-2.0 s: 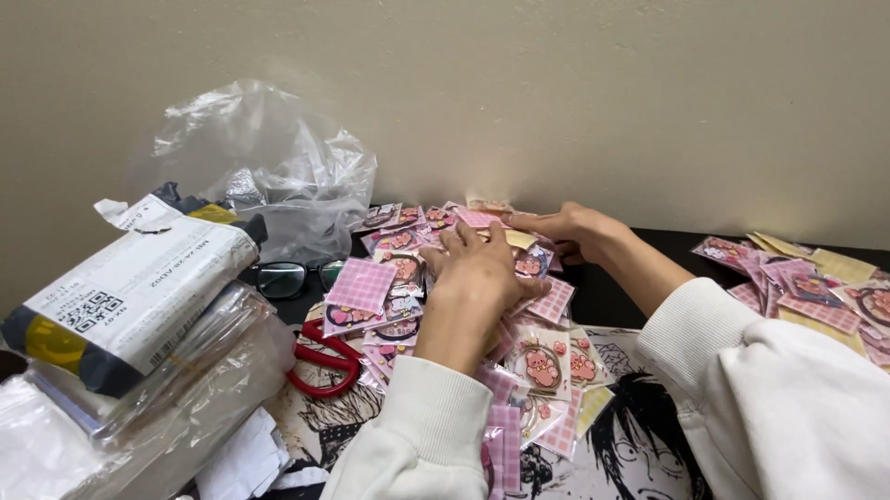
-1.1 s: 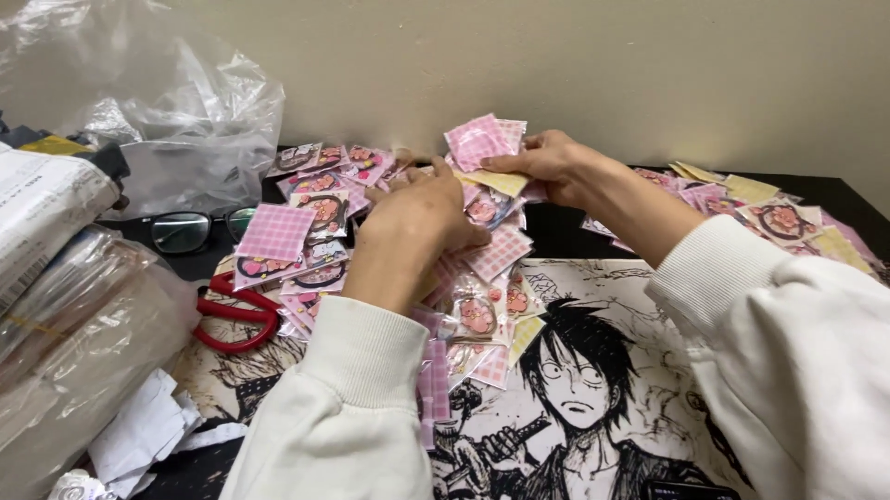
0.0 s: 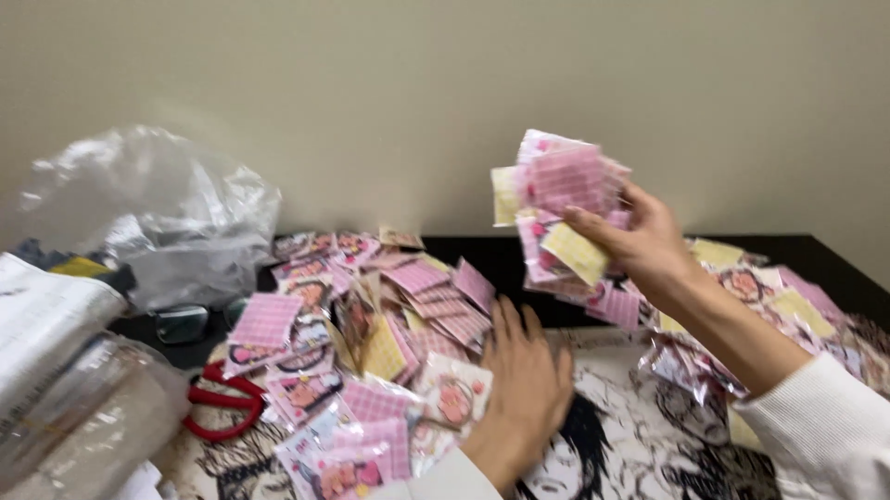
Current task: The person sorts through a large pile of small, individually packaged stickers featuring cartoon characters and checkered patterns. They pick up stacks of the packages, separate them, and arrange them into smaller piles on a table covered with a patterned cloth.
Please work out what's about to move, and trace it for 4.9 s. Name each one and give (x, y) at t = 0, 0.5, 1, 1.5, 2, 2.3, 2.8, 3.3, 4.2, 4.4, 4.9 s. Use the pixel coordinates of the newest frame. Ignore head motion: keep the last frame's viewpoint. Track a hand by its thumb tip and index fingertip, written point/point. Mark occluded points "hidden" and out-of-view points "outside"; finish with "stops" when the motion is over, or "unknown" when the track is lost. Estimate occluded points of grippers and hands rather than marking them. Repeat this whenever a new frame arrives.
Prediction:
stack of sticker packets: (567, 215) (639, 326) (632, 343) (631, 347) (642, 350) (638, 353) (639, 350) (637, 365) (638, 371) (629, 369) (604, 358)
pink checkered packet: (474, 285) (474, 285) (474, 285) (474, 285) (474, 285) (480, 278) (470, 288) (503, 297) stops
pink checkered packet: (567, 179) (659, 307) (637, 324) (632, 334) (647, 333) (646, 327) (649, 327) (643, 342) (624, 355) (608, 351) (583, 343)
left hand: (567, 347)/(526, 305) (561, 305)/(585, 299) (641, 316)/(612, 280) (635, 325)/(606, 287) (657, 321)/(620, 285) (576, 272)/(571, 266) (547, 325)/(520, 296) (671, 321)/(641, 312) (646, 346)/(623, 326) (633, 346)/(615, 330) (596, 328)/(558, 284)
right hand: (571, 214)/(583, 185) (658, 342)/(650, 309) (623, 355)/(622, 329) (631, 368)/(618, 325) (635, 362)/(624, 337) (641, 350)/(627, 339) (643, 353)/(632, 343) (628, 373)/(621, 343) (628, 378)/(680, 325) (616, 396)/(630, 389) (601, 452)/(612, 379)

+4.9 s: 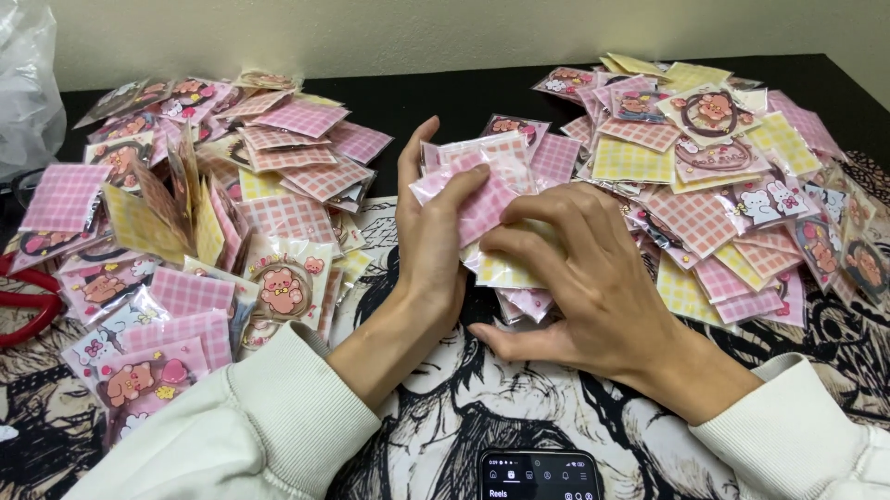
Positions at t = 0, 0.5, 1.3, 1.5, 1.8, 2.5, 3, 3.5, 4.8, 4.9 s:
stack of sticker packets: (489, 215) (516, 215) (520, 206) (521, 207) (524, 210) (517, 211) (520, 214) (522, 215) (538, 204) (536, 205)
pink checkered packet: (473, 199) (484, 211) (505, 221) (500, 218) (506, 228) (500, 233) (506, 229) (509, 217) (532, 199) (531, 195)
left hand: (483, 175)/(443, 119) (505, 184)/(503, 137) (526, 194)/(548, 187) (528, 196)/(535, 186) (525, 207)/(542, 200) (529, 215)/(527, 166) (536, 207)/(519, 130) (515, 160)/(535, 144) (551, 187)/(543, 138) (549, 185)/(541, 138)
right hand: (472, 331)/(491, 241) (499, 284)/(505, 243) (529, 242)/(530, 206) (539, 272)/(552, 207) (552, 241)/(540, 196) (538, 244)/(533, 181) (530, 236)/(526, 181) (541, 224)/(532, 172) (589, 188)/(554, 151) (589, 180)/(568, 145)

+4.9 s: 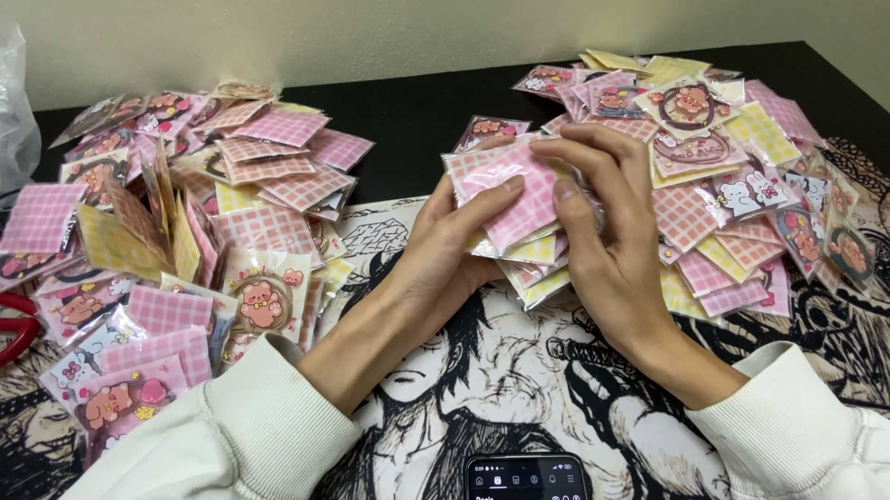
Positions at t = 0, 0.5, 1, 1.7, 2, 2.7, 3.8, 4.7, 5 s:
stack of sticker packets: (512, 208) (513, 213) (523, 228) (528, 224) (514, 218) (524, 216) (509, 203) (516, 213) (522, 219)
pink checkered packet: (512, 197) (523, 196) (532, 197) (602, 87) (670, 123) stops
yellow checkered packet: hidden hidden hidden (531, 210) (504, 201) (532, 169) (743, 143) stops
cartoon bunny and bear packet: hidden hidden hidden hidden hidden (531, 235) (500, 193) (550, 166) (626, 68)
orange checkered packet: hidden hidden hidden hidden hidden hidden hidden (475, 182) (497, 186)
left hand: (523, 188)/(516, 141) (534, 202)/(507, 145) (560, 231)/(530, 174) (564, 229)/(540, 159) (555, 212)/(512, 172) (561, 216)/(519, 174) (537, 201)/(530, 173) (527, 194)/(514, 183) (529, 195)/(527, 185)
right hand: (561, 182)/(540, 147) (570, 174)/(562, 149) (584, 170)/(586, 143) (661, 151)/(682, 92) (626, 154)/(630, 89) (601, 158)/(592, 150) (577, 172)/(557, 163) (643, 147)/(595, 166) (664, 144)/(693, 92)

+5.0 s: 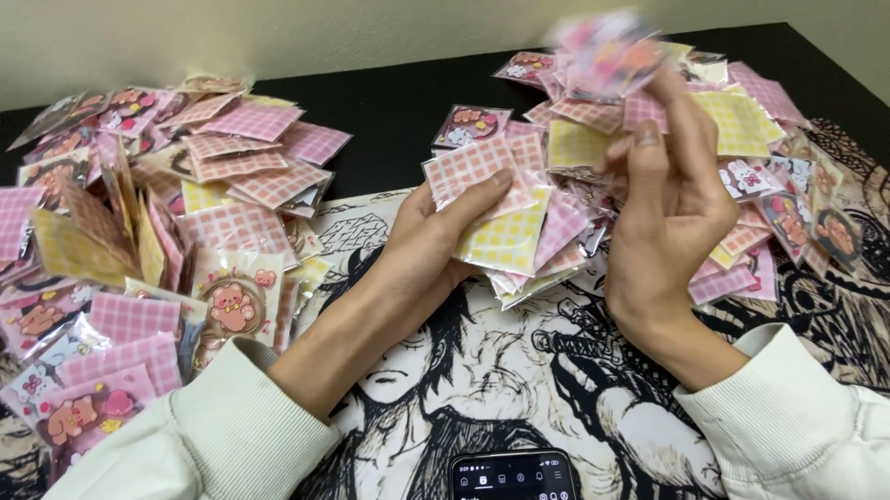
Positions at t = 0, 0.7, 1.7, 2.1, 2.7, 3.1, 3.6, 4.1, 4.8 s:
stack of sticker packets: (503, 211) (515, 243) (519, 261) (516, 252) (469, 217) (474, 212) (499, 224) (504, 227) (505, 236)
cartoon bunny and bear packet: (606, 53) (705, 80) (705, 80) (705, 80) hidden hidden hidden hidden hidden
orange checkered packet: (476, 178) (500, 190) (524, 115) (695, 62) (690, 81) stops
yellow checkered packet: (506, 233) (520, 259) (515, 248) (502, 241) (467, 192) (473, 187) (509, 169) (516, 159) (529, 151)
pink checkered packet: hidden hidden hidden hidden (476, 254) (491, 243) (523, 227) (528, 221) (532, 222)
left hand: (508, 187)/(508, 176) (526, 211)/(520, 182) (547, 239)/(537, 205) (544, 226)/(531, 194) (484, 166)/(467, 154) (485, 168)/(468, 144) (511, 182)/(500, 158) (510, 179)/(503, 157) (510, 180)/(482, 187)
right hand: (644, 129)/(672, 74) (551, 164)/(527, 171) (587, 145)/(584, 94) (608, 138)/(713, 67) (499, 217)/(502, 196) (519, 185)/(518, 166) (562, 151)/(559, 138) (586, 142)/(571, 147) (604, 145)/(574, 154)

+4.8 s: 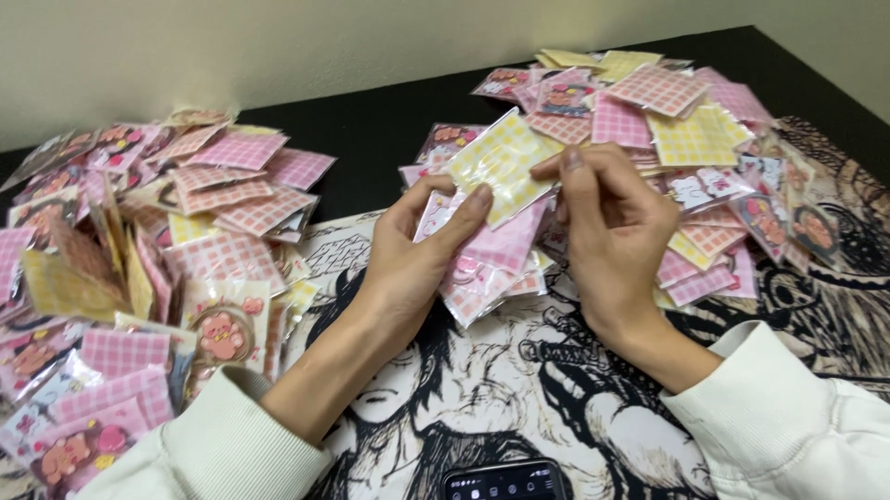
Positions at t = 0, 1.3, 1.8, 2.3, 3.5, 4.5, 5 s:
yellow checkered packet: (505, 165) (553, 132) stops
pink checkered packet: (506, 236) (494, 222) (492, 212) (509, 177) (588, 82) stops
orange checkered packet: hidden hidden hidden hidden (459, 167) (494, 166) (502, 163)
left hand: (485, 196)/(459, 204) (478, 192)/(470, 192) (473, 186)/(466, 193) (475, 185)/(465, 189) (474, 192)/(468, 191) (476, 191)/(474, 172) (477, 193)/(466, 152)
right hand: (570, 159)/(544, 168) (531, 174)/(514, 191) (547, 166)/(525, 190) (588, 152)/(551, 153) (527, 180)/(508, 174) (523, 175)/(522, 156) (547, 165)/(542, 148)

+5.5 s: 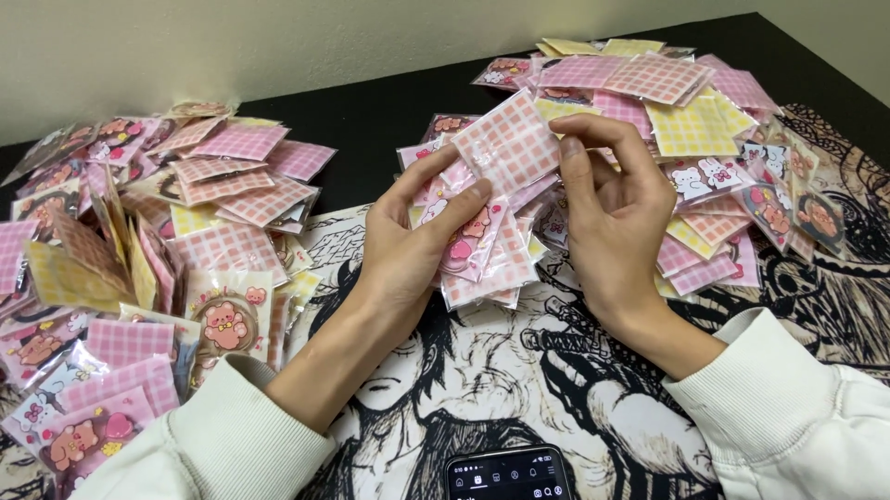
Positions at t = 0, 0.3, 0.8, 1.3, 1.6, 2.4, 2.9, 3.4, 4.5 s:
orange checkered packet: (506, 143) (504, 146) (639, 73) stops
pink checkered packet: hidden hidden (508, 165) (487, 166) (488, 171) (487, 165) (489, 175) (489, 168) (602, 90)
right hand: (566, 144)/(560, 125) (562, 147)/(545, 146) (558, 146)/(566, 93) (538, 163)/(518, 165) (543, 158)/(522, 177) (548, 149)/(528, 148) (531, 157)/(528, 146) (546, 151)/(533, 164) (481, 213)/(485, 135)

